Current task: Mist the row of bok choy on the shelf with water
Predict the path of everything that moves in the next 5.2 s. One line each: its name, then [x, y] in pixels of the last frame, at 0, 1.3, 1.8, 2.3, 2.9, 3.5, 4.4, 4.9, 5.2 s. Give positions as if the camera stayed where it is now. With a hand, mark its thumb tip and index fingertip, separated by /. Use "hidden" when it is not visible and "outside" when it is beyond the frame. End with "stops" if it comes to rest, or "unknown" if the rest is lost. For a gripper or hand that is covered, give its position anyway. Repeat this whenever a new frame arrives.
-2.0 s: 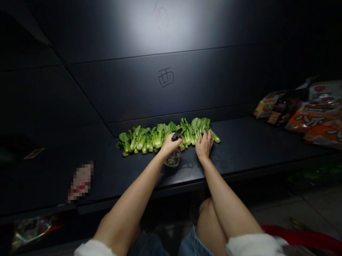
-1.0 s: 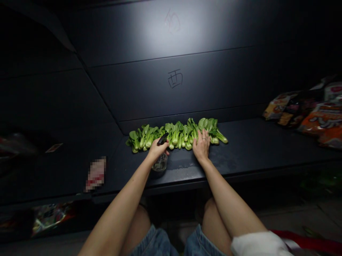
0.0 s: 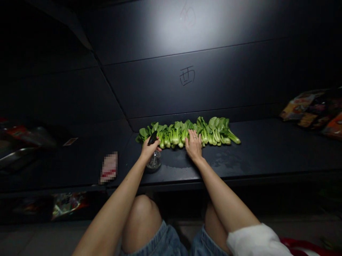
clear spray bottle with black nozzle: [153, 158] [149, 157] [142, 160] [139, 161] [137, 161] [135, 161] [145, 159] [149, 158] [153, 158]
left hand: [161, 140]/[159, 139] [154, 145]/[153, 142] [148, 143]/[148, 143] [143, 144]/[142, 144] [139, 144]/[139, 146] [136, 145]/[136, 145] [150, 142]/[149, 140] [157, 142]/[155, 141] [161, 143]/[161, 140]
right hand: [187, 138]/[187, 130] [181, 139]/[181, 133] [179, 138]/[180, 132] [179, 138]/[180, 133] [179, 139]/[180, 133] [178, 139]/[180, 133] [180, 139]/[181, 133] [183, 138]/[183, 132] [184, 138]/[185, 132]

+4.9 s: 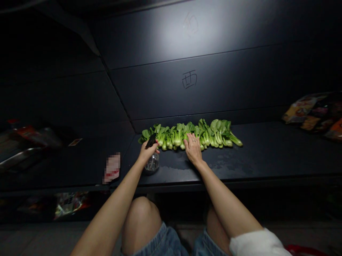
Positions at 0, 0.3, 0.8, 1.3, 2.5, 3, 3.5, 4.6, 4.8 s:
clear spray bottle with black nozzle: [152, 159] [156, 159] [160, 159] [164, 158] [175, 154] [179, 153] [183, 153] [191, 152] [192, 152]
left hand: [160, 143]/[158, 142] [164, 144]/[163, 142] [169, 145]/[169, 143] [172, 145]/[173, 143] [183, 140]/[183, 138] [188, 138]/[186, 135] [192, 140]/[191, 138] [201, 140]/[201, 137] [203, 140]/[202, 137]

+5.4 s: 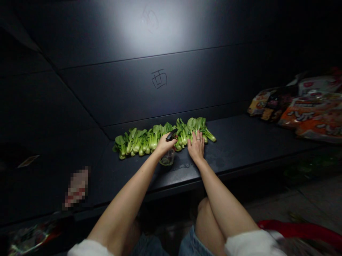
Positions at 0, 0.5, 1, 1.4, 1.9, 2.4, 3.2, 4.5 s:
clear spray bottle with black nozzle: [168, 154] [166, 154] [164, 157] [153, 160] [141, 167] [136, 169] [123, 173] [109, 176]
left hand: [178, 141]/[177, 138] [175, 140]/[175, 137] [174, 143]/[174, 140] [163, 146]/[163, 142] [151, 149]/[151, 147] [144, 151]/[144, 149] [133, 153]/[133, 151] [114, 157]/[114, 154]
right hand: [189, 139]/[192, 132] [189, 139]/[192, 132] [189, 139]/[192, 132] [185, 140]/[187, 132] [183, 140]/[184, 131] [170, 142]/[171, 133] [157, 147]/[153, 140] [154, 146]/[154, 139]

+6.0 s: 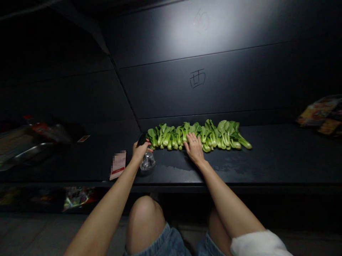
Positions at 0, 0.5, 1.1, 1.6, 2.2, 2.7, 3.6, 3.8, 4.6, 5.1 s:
clear spray bottle with black nozzle: [147, 159] [152, 159] [162, 158] [173, 157] [182, 156] [189, 156] [195, 157] [197, 156] [203, 153] [202, 154]
left hand: [150, 142]/[149, 140] [158, 142]/[157, 140] [169, 143]/[169, 140] [181, 143]/[182, 140] [191, 144]/[191, 140] [196, 143]/[198, 140] [205, 144]/[206, 141] [208, 143]/[208, 140] [213, 142]/[214, 138] [215, 143]/[214, 139]
right hand: [185, 142]/[185, 135] [186, 142]/[186, 134] [191, 141]/[192, 134] [198, 141]/[198, 133] [205, 140]/[207, 133] [211, 141]/[212, 134] [215, 141]/[217, 134] [216, 142]/[218, 135] [219, 141]/[221, 134] unknown

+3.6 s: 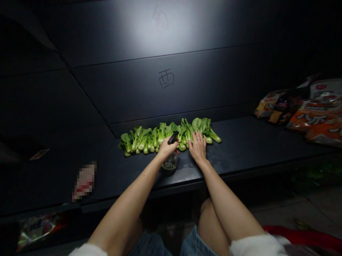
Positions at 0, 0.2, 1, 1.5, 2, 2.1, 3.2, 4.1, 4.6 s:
clear spray bottle with black nozzle: [170, 158] [172, 157] [177, 154] [176, 154] [171, 158] [170, 159] [152, 164] [140, 166] [135, 166]
left hand: [179, 144]/[180, 141] [181, 143]/[181, 140] [186, 141]/[186, 137] [187, 142]/[186, 138] [181, 144]/[181, 141] [180, 145]/[180, 141] [159, 148]/[159, 144] [144, 148]/[144, 145] [138, 148]/[138, 146]

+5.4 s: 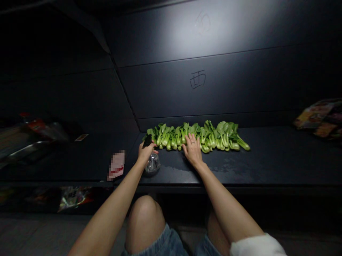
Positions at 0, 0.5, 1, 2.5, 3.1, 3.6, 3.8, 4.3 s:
clear spray bottle with black nozzle: [152, 160] [148, 160] [146, 160] [157, 162] [165, 159] [171, 159] [173, 159] [178, 159]
left hand: [155, 144]/[154, 142] [149, 143]/[148, 142] [147, 143]/[145, 142] [165, 146]/[165, 144] [172, 146]/[173, 143] [179, 146]/[180, 143] [181, 146]/[182, 143] [185, 144]/[186, 140]
right hand: [183, 144]/[184, 136] [180, 145]/[181, 136] [179, 145]/[180, 137] [184, 144]/[184, 136] [186, 144]/[187, 135] [189, 143]/[189, 134] [190, 143]/[191, 134] [191, 143]/[192, 134]

